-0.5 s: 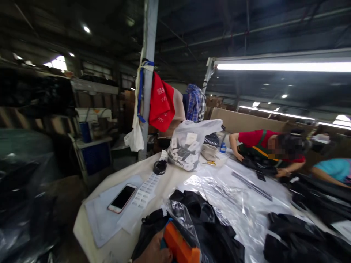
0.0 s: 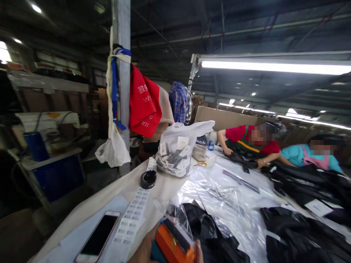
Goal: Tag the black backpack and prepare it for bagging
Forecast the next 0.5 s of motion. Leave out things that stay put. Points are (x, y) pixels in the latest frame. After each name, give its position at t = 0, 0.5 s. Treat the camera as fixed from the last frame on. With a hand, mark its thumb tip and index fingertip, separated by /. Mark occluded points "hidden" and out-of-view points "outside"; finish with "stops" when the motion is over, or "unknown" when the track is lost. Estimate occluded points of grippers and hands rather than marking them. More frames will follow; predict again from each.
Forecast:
orange and blue tape dispenser: (173, 243) (193, 205)
left hand: outside/(172, 221) (187, 211)/(195, 177)

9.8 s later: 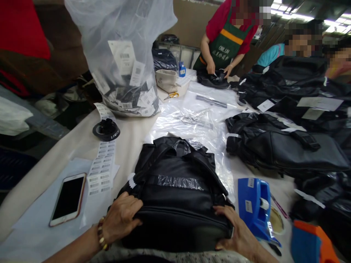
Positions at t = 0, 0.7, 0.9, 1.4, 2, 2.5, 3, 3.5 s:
black backpack: (173, 196) (174, 196) (175, 196) (177, 195) (178, 189) (178, 189) (182, 192) (179, 189)
left hand: (137, 214)/(137, 215) (119, 245)/(140, 219) (130, 229)/(134, 219) (149, 197)/(145, 191) (176, 214)/(177, 189) (123, 190)/(124, 171) (143, 210)/(143, 190) (151, 198)/(157, 183)
right hand: (219, 246)/(214, 215) (200, 222)/(190, 212) (221, 237)/(205, 212) (202, 201)/(207, 202) (180, 210)/(179, 191) (173, 211)/(175, 191) stops

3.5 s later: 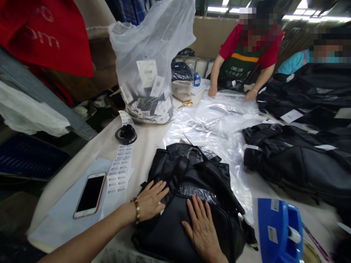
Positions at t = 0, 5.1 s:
left hand: (162, 206)/(169, 190) (184, 175)/(183, 163)

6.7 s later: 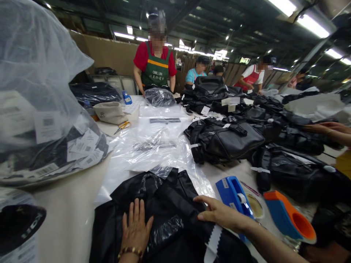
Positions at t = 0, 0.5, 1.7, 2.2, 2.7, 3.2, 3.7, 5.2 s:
black backpack: (162, 223) (158, 232) (153, 230) (155, 220) (153, 201) (149, 197) (148, 195) (143, 198)
white barcode hang tag: hidden hidden hidden hidden hidden (147, 166) (145, 167) (141, 161)
left hand: (148, 217)/(141, 202) (148, 216)/(141, 202) (148, 217)/(142, 202) (145, 210)/(144, 203) (153, 189)/(152, 181) (156, 191)/(159, 183) stops
right hand: (198, 218)/(193, 205) (199, 227)/(198, 225) (155, 216)/(154, 195) (156, 214)/(154, 196) (159, 214)/(155, 200) (160, 174)/(157, 166) (157, 169)/(152, 170) (142, 159)/(141, 160)

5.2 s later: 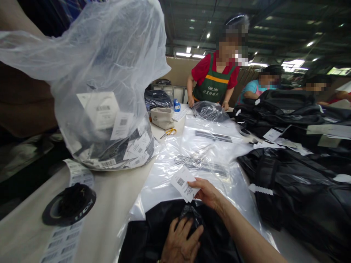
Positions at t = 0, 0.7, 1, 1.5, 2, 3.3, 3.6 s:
black backpack: (178, 240) (186, 252) (185, 255) (190, 262) (191, 250) (196, 231) (197, 231)
white barcode hang tag: (185, 183) (202, 230) (203, 241) (189, 250) (189, 254) (194, 239) (193, 237)
clear plastic packing bag: (197, 172) (197, 172) (197, 172) (197, 172) (197, 172) (194, 177) (195, 180)
left hand: (200, 241)/(203, 227) (198, 244)/(201, 229) (188, 236)/(188, 229) (185, 217)/(180, 204) (197, 214)/(187, 197) (194, 217)/(188, 206) (194, 216)/(188, 205)
right hand: (189, 183)/(186, 183) (205, 232)/(204, 226) (205, 249)/(202, 241) outside unknown

